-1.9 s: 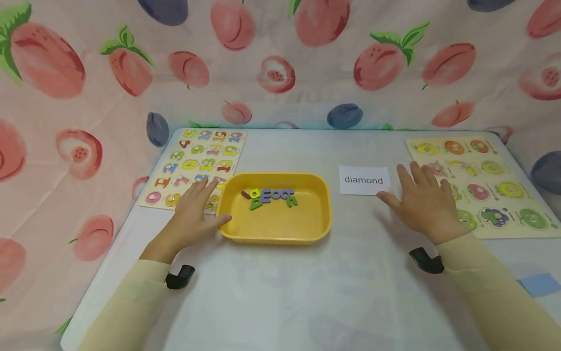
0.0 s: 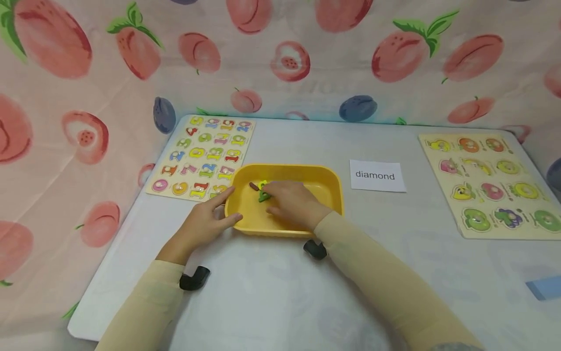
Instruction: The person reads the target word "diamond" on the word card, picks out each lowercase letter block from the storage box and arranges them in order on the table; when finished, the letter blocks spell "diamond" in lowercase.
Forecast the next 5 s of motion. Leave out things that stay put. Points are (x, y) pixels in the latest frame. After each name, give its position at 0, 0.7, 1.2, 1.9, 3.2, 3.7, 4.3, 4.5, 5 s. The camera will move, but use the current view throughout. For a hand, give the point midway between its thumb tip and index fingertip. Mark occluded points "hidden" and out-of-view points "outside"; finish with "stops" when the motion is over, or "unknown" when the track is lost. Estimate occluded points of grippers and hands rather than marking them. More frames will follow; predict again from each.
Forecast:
green letter d block: (264, 196) (267, 203) (271, 207) (273, 206) (277, 197) (278, 198) (280, 202) stops
right hand: (265, 201) (267, 205) (266, 208) (270, 206) (276, 195) (276, 200) (277, 204) stops

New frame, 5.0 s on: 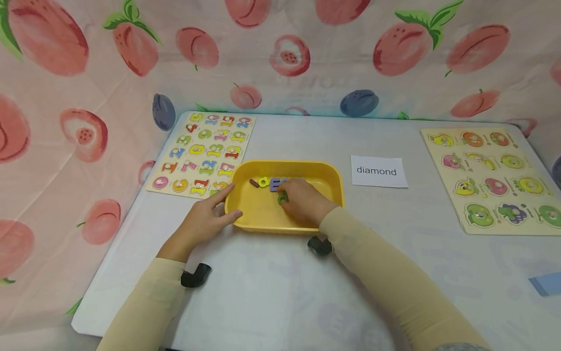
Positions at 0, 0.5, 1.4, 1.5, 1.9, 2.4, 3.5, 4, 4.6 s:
green letter d block: (283, 198) (282, 198) (285, 193) (289, 190) (324, 177) (363, 178) (359, 190) stops
right hand: (281, 198) (281, 199) (285, 191) (290, 189) (327, 176) (364, 177) (359, 190) (363, 182) (346, 174)

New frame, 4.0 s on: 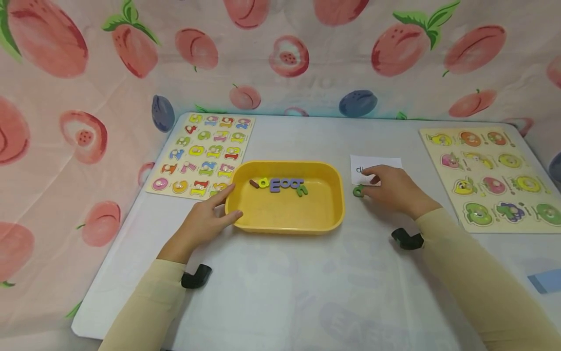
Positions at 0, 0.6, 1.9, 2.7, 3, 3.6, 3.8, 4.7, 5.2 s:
brown letter i block: (254, 183) (254, 183) (254, 183) (253, 183) (252, 183) (249, 191) (248, 193) (257, 199) (261, 200)
right hand: (362, 182) (345, 174) (264, 200) (255, 196) (254, 198) (253, 202) (253, 202) (257, 202) (258, 202)

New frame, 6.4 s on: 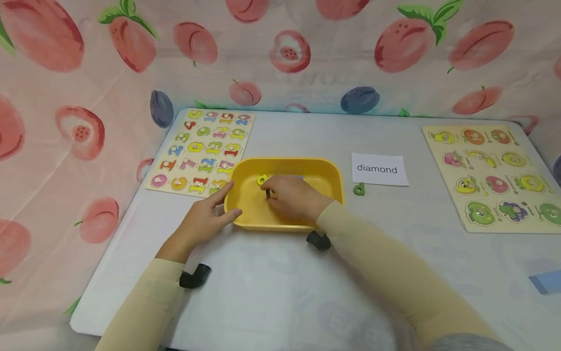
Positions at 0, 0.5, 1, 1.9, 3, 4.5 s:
brown letter i block: (267, 193) (300, 181) (353, 164) (371, 185) stops
right hand: (266, 194) (300, 185) (351, 166) (370, 185) (368, 184) (269, 192)

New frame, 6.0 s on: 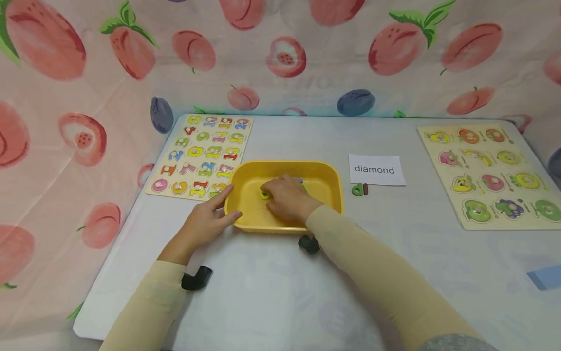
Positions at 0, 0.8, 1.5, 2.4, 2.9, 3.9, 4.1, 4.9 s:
yellow letter a block: (265, 194) (269, 201) (281, 195) (347, 177) (373, 179) (375, 189) stops
right hand: (266, 196) (271, 199) (279, 197) (347, 179) (373, 181) (373, 189) stops

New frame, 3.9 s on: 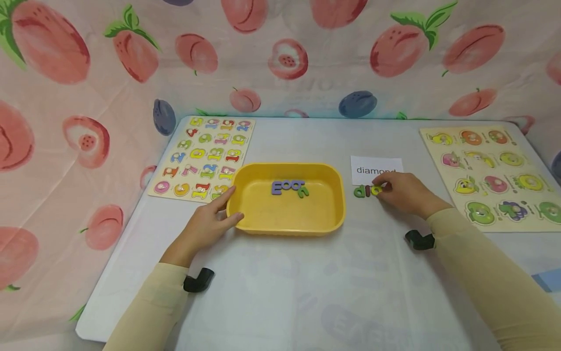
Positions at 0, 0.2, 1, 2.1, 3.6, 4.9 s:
right hand: (375, 191) (375, 191) (375, 192) (376, 192) (306, 187) (277, 201)

